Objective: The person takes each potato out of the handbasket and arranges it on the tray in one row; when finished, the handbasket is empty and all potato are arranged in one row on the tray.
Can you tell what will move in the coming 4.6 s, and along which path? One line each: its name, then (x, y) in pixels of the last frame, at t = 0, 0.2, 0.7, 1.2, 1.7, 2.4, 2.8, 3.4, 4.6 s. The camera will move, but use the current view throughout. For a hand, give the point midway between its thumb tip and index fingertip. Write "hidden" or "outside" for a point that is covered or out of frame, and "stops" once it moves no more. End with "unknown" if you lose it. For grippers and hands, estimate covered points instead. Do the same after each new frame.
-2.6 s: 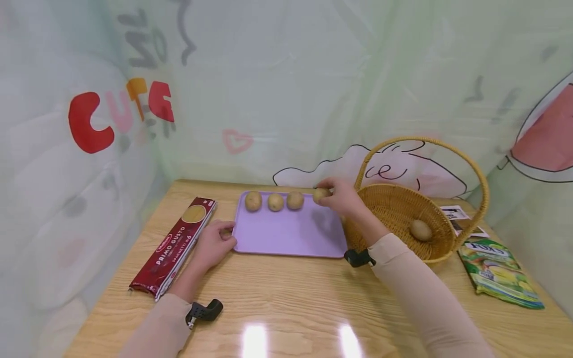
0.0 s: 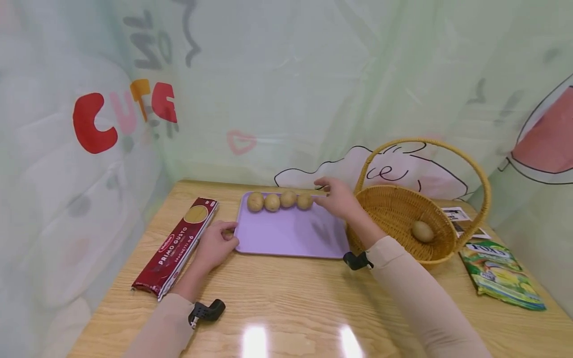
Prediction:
small brown potato: (423, 232) (423, 232) (423, 232) (423, 232) (423, 232) (419, 228) (413, 230) (398, 220) (333, 204)
right hand: (328, 191) (335, 190) (359, 184) (390, 183) (412, 195) (424, 222) (421, 227) (405, 213) (345, 198)

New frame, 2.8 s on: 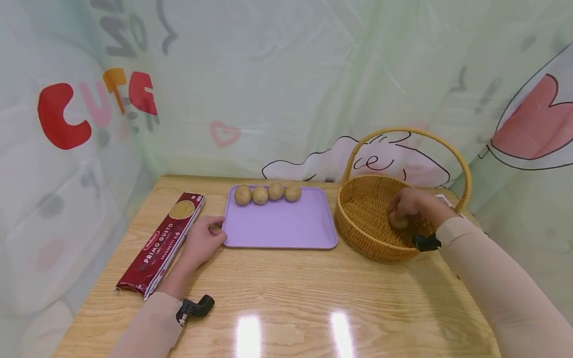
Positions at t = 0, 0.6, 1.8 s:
small brown potato: (398, 219) (384, 210) (321, 196)
right hand: (406, 216) (391, 203) (332, 190)

